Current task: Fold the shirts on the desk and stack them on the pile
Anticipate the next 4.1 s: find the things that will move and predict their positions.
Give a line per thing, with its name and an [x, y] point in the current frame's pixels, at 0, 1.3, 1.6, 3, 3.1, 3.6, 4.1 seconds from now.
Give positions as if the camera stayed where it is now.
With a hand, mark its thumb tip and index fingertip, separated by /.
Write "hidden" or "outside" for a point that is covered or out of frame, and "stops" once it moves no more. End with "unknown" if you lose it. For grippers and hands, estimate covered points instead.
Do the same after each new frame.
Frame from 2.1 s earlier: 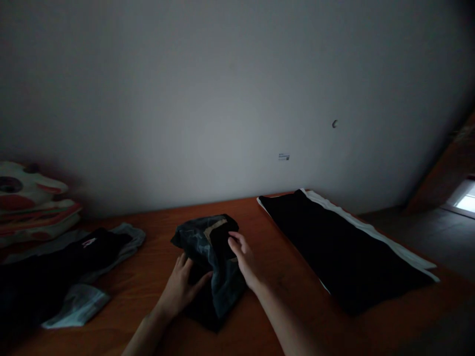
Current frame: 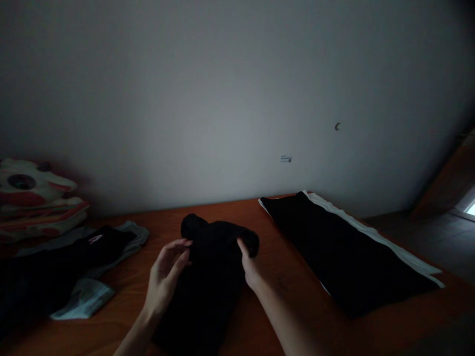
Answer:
black shirt with blue-grey patterned panel: [208, 277] [216, 282] [216, 275] [214, 276] [206, 267] [196, 275] [202, 274]
left hand: [187, 253]/[186, 241] [210, 273]/[212, 256] [189, 250]/[199, 243] [192, 258]/[191, 250] [172, 254]/[168, 244] [165, 255]/[165, 247] [185, 275]/[186, 255]
right hand: [236, 233]/[229, 232] [224, 253]/[228, 238] unknown

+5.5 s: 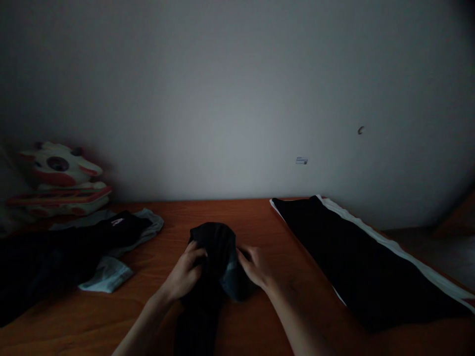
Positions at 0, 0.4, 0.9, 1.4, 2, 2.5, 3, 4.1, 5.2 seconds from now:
black shirt with blue-grey patterned panel: [212, 269] [217, 283] [214, 289] [208, 274] [212, 295] [220, 283] [214, 274] [224, 259] [219, 292]
left hand: [199, 269]/[208, 268] [195, 261]/[206, 258] [197, 252]/[196, 255] [156, 228]/[152, 231] [187, 261]/[193, 241] [178, 235]/[183, 230] [170, 235]/[167, 225] [183, 250]/[184, 243] [146, 274]/[160, 256]
right hand: [234, 248]/[233, 255] [245, 236]/[246, 240] [233, 263]/[233, 251] [251, 237]/[254, 244] [244, 257]/[237, 246] [257, 237]/[253, 243] [257, 241]/[253, 224] [275, 232]/[282, 226] [288, 262]/[281, 251]

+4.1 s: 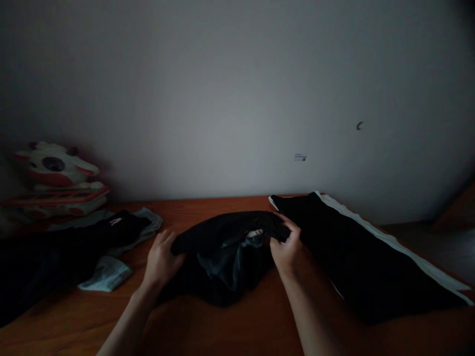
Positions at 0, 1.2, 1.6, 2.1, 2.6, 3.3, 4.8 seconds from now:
black shirt with blue-grey patterned panel: [223, 257] [218, 289] [216, 303] [223, 311] [231, 265] [219, 260] [220, 286]
left hand: [182, 249]/[182, 242] [144, 274]/[158, 256] [141, 278]/[155, 272] unknown
right hand: [273, 228]/[280, 223] [286, 258]/[279, 248] [296, 286]/[287, 265] [320, 297]/[315, 289] [274, 210]/[273, 203] [263, 259]/[263, 242] [262, 235]/[261, 230]

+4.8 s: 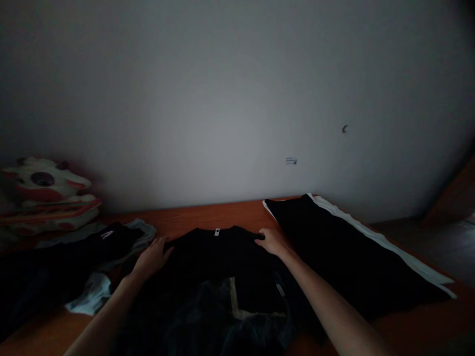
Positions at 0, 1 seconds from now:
black shirt with blue-grey patterned panel: [215, 295] [211, 270]
left hand: [172, 246]/[173, 240] [172, 211]/[161, 204]
right hand: [256, 240]/[255, 235] [246, 211]/[247, 203]

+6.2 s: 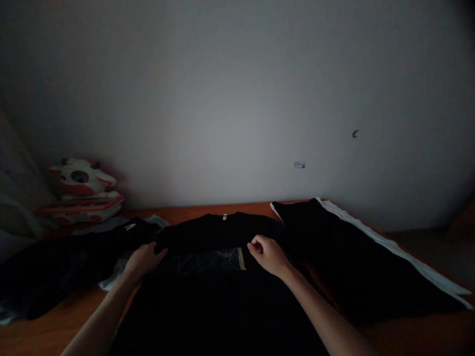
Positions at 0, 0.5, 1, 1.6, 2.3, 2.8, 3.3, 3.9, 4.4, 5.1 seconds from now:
black shirt with blue-grey patterned panel: [219, 287] [216, 288] [213, 290] [212, 292] [217, 291] [220, 297] [219, 295] [222, 287] [225, 283] [225, 290]
right hand: [249, 245]/[252, 251] [225, 248]/[227, 254] [225, 250]/[227, 255] [222, 253]/[221, 255] [204, 279]/[204, 255] [205, 284]/[212, 276] [205, 276]/[207, 279] [201, 243]/[200, 244] [164, 234]/[177, 230] [190, 238]/[198, 235]

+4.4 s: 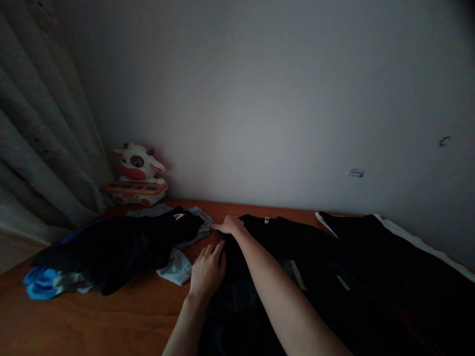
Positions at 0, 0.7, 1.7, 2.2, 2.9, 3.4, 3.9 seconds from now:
black shirt with blue-grey patterned panel: [267, 292] [267, 299] [268, 292] [268, 292] [268, 292] [264, 282] [265, 284]
left hand: [221, 253]/[223, 242] [217, 251]/[218, 245] [236, 267]/[231, 250] [236, 268]/[229, 249] [260, 243]/[255, 235] [270, 256]/[263, 243] [285, 255]/[285, 253]
right hand: [211, 228]/[222, 225] [236, 237]/[243, 235] [245, 277]/[239, 262] [291, 265]/[287, 268] [351, 254]/[343, 244] [362, 265]/[349, 246] [349, 253]/[354, 255]

